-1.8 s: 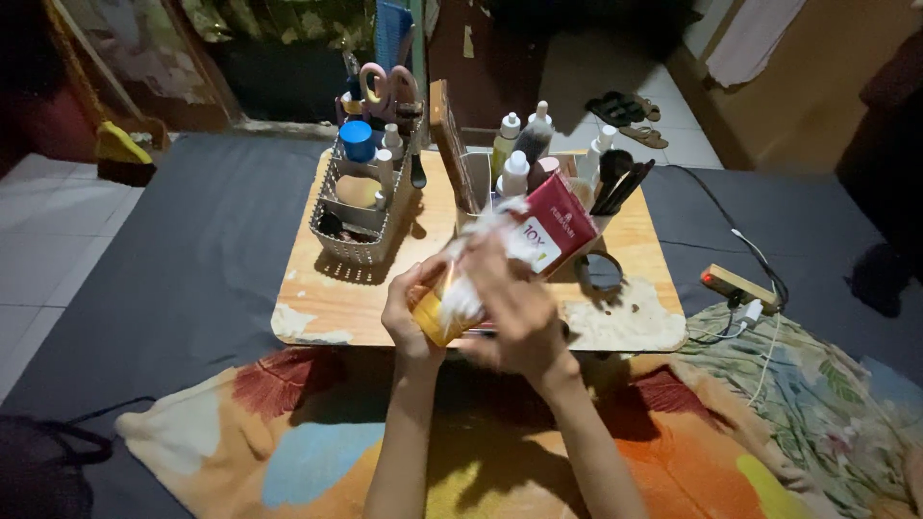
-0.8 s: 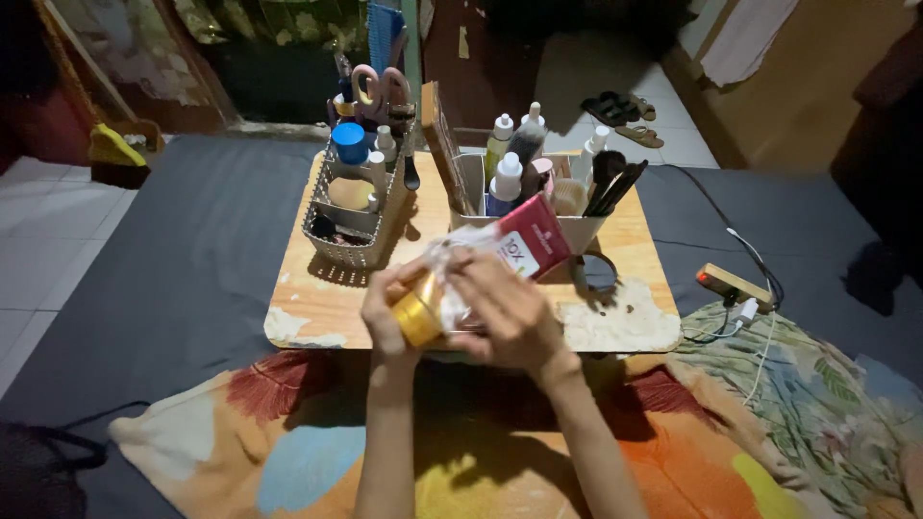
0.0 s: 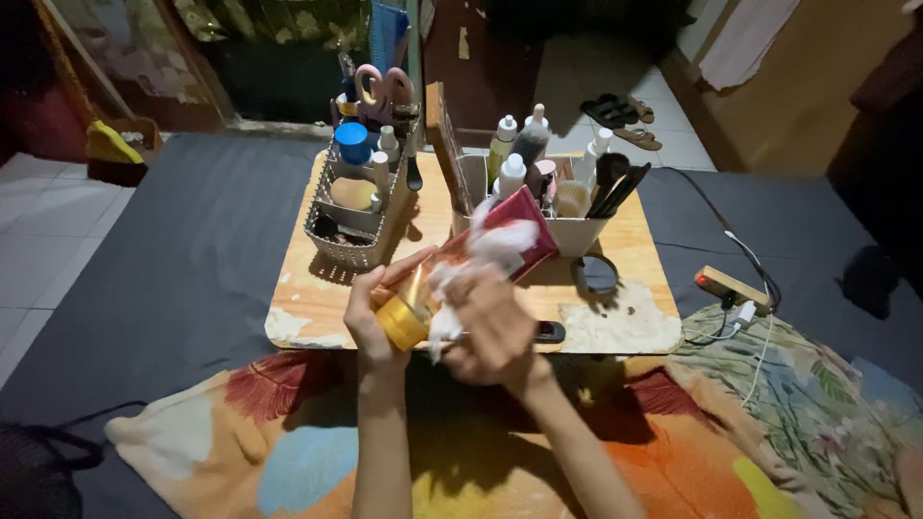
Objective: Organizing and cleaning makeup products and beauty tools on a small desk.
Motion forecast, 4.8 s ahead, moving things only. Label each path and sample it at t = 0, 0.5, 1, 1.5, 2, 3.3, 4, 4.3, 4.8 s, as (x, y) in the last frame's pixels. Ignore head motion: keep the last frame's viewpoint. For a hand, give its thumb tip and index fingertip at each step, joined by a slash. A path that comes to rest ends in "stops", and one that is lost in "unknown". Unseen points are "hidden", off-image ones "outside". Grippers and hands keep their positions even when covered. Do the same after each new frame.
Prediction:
red cosmetic tube with gold cap: (464, 270) (439, 290) (507, 292) (503, 288) (460, 282) (467, 293) (451, 289) (447, 288) (457, 293)
crumpled white tissue: (469, 270) (518, 246) (457, 327) (453, 327) (454, 289) (574, 298) (507, 280) (525, 287) (531, 287)
left hand: (374, 267)/(427, 249) (337, 286)/(397, 265) (393, 360)/(399, 253) (372, 364)/(374, 260) (300, 288)/(359, 244) (473, 305)/(455, 246) (459, 290)/(461, 246) (462, 290)/(462, 242) (470, 304)/(480, 253)
right hand: (450, 344)/(455, 290) (507, 275)/(514, 259) (444, 356)/(426, 323) (460, 371)/(455, 321) (432, 327)/(433, 288) (580, 300)/(589, 269) (507, 304)/(498, 275) (527, 311)/(516, 284) (525, 308)/(526, 282)

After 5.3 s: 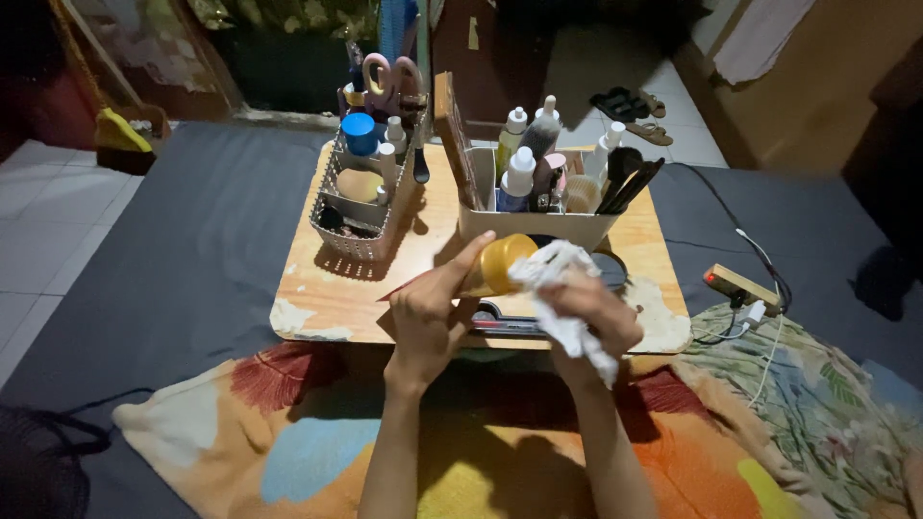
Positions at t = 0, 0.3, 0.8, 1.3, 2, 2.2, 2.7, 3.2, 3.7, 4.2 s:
red cosmetic tube with gold cap: (473, 274) (424, 269) (379, 268) (382, 268) (400, 268) (410, 269) (450, 276) (459, 263) (366, 275) (450, 276)
crumpled white tissue: (562, 288) (558, 271) (551, 292) (541, 292) (524, 292) (546, 254) (510, 260) (476, 280) (519, 335) (532, 287)
left hand: (477, 292)/(487, 236) (451, 280)/(430, 251) (394, 266)/(367, 234) (393, 265)/(369, 235) (319, 254)/(381, 217) (308, 266)/(391, 220) (383, 263)/(467, 238) (407, 269)/(486, 251) (295, 307)/(376, 233) (448, 308)/(426, 230)
right hand: (551, 305)/(548, 290) (541, 274)/(543, 243) (573, 287)/(582, 238) (564, 286)/(556, 271) (541, 303)/(532, 292) (557, 280)/(548, 250) (499, 292)/(488, 267) (465, 327)/(456, 295) (510, 294)/(506, 275) (447, 332)/(494, 227)

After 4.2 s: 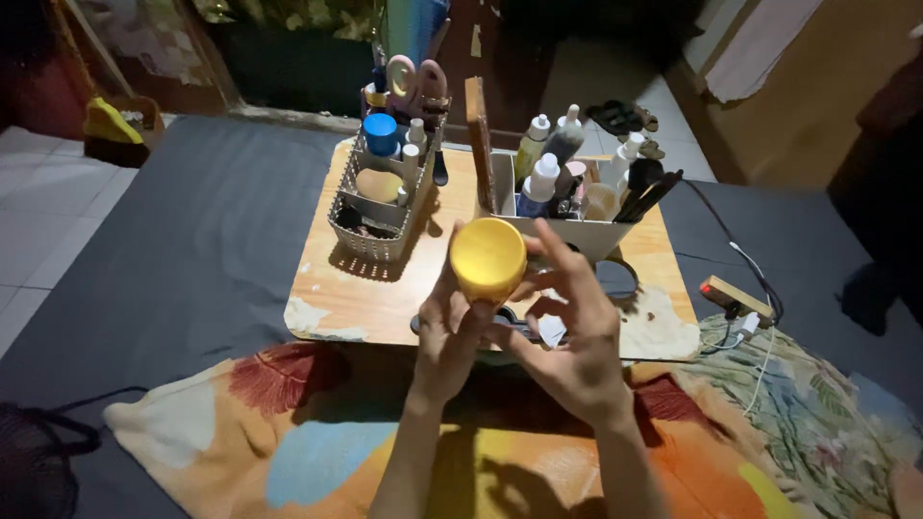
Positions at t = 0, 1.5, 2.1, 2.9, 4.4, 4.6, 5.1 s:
red cosmetic tube with gold cap: (487, 274) (522, 154) (520, 154) (516, 150) (481, 164) stops
crumpled white tissue: (549, 323) (549, 323) (549, 323) (549, 323) (582, 260) (557, 251) (497, 275)
brown eyeshadow palette: (480, 147) (493, 138) (491, 97) (404, 71) (436, 256) (445, 255) (461, 269)
left hand: (488, 305)/(461, 229) (497, 144)/(463, 103) (492, 51)/(472, 2) outside (331, 270)/(356, 206) (339, 269)/(369, 203) (355, 282)/(388, 214)
right hand: (489, 328)/(539, 227) (514, 135)/(530, 89) (511, 152)/(524, 98) (512, 143)/(511, 86) (594, 284)/(593, 264) (581, 271)/(582, 250) (520, 302)/(493, 276)

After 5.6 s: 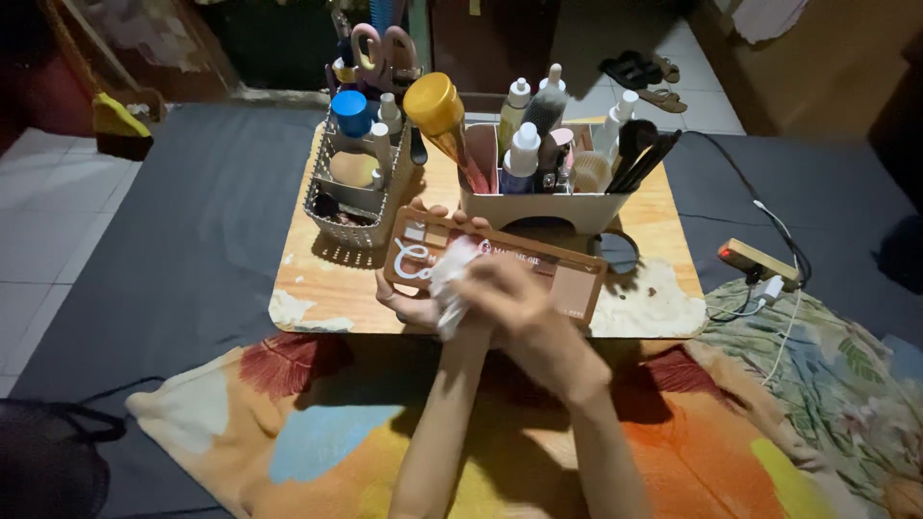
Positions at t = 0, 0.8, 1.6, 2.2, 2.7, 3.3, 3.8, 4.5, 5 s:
crumpled white tissue: (453, 280) (503, 233) (564, 248) (612, 209) (563, 218) (571, 209) (499, 229) (561, 211) (492, 247)
brown eyeshadow palette: (495, 270) (505, 272) (477, 255) (488, 244) (483, 225) (508, 240) (520, 244) (486, 242) (441, 232)
left hand: (376, 269)/(415, 205) (402, 249)/(460, 204) (342, 266)/(382, 189) (376, 261)/(393, 221) (387, 222)/(396, 174) (389, 259)/(421, 201) (411, 252)/(431, 194) (377, 261)/(409, 208) (320, 264)/(350, 214)
right hand: (475, 319)/(444, 291) (518, 273)/(514, 242) (573, 264)/(572, 245) (611, 235)/(606, 220) (576, 239)/(581, 221) (577, 246)/(580, 219) (503, 267)/(506, 223) (565, 240)/(567, 209) (493, 309)/(494, 259)

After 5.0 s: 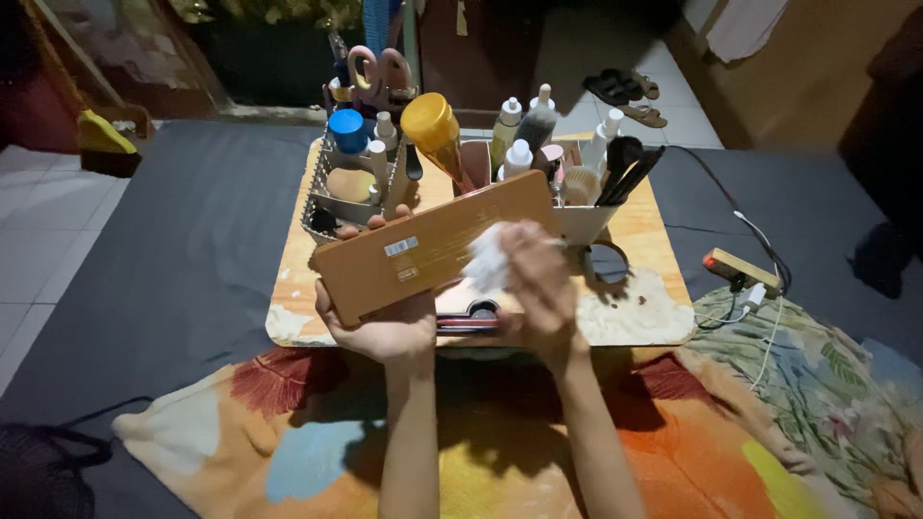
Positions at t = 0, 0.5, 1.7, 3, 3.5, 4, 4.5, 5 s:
crumpled white tissue: (487, 259) (390, 304) (545, 249) (467, 250) (476, 272) (480, 285) (501, 249) (536, 238)
brown eyeshadow palette: (437, 247) (512, 266) (459, 253) (400, 280) (482, 288) (508, 322) (507, 331) (502, 326)
left hand: (318, 280)/(347, 230) (374, 282)/(410, 234) (332, 265)/(357, 231) (300, 308)/(340, 219) (408, 235)/(483, 216) (462, 256)/(500, 268) (486, 268)/(522, 265) (477, 247)/(529, 248)
right hand: (490, 320)/(489, 271) (399, 390)/(406, 303) (548, 258)/(553, 252) (487, 329)/(457, 281) (499, 287)/(491, 256) (511, 308)/(490, 282) (517, 269)/(521, 248) (545, 259)/(552, 226)

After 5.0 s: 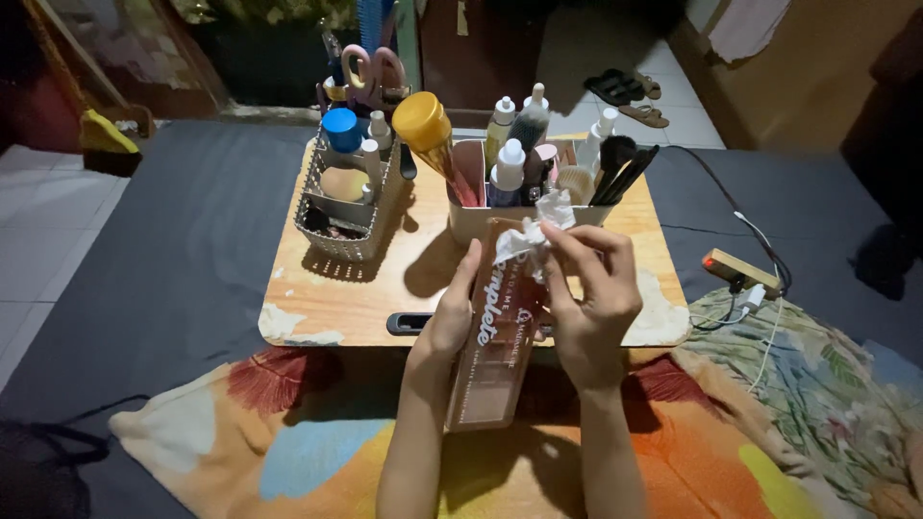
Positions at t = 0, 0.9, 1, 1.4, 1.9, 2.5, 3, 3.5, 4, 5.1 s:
crumpled white tissue: (532, 236) (489, 276) (484, 264) (484, 275) (487, 277) (491, 317) (515, 306) (516, 258) (639, 225) (584, 201)
brown eyeshadow palette: (499, 324) (474, 299) (475, 296) (460, 284) (438, 286) (393, 285) (388, 288) (412, 284) (529, 270) (507, 260)
left hand: (474, 246)/(527, 247) (410, 233)/(479, 221) (405, 233)/(467, 215) (380, 243)/(456, 214) (357, 251)/(421, 207) (303, 289)/(348, 221) (295, 314)/(326, 233) (319, 307)/(342, 232) (375, 243)/(455, 216) (399, 239)/(442, 228)
right hand: (542, 257)/(548, 224) (502, 298)/(503, 276) (493, 290)/(498, 267) (486, 291)/(493, 268) (495, 302)/(494, 277) (500, 336)/(501, 321) (525, 315)/(512, 298) (520, 266)/(503, 261) (650, 232)/(634, 218) (555, 254)/(583, 207)

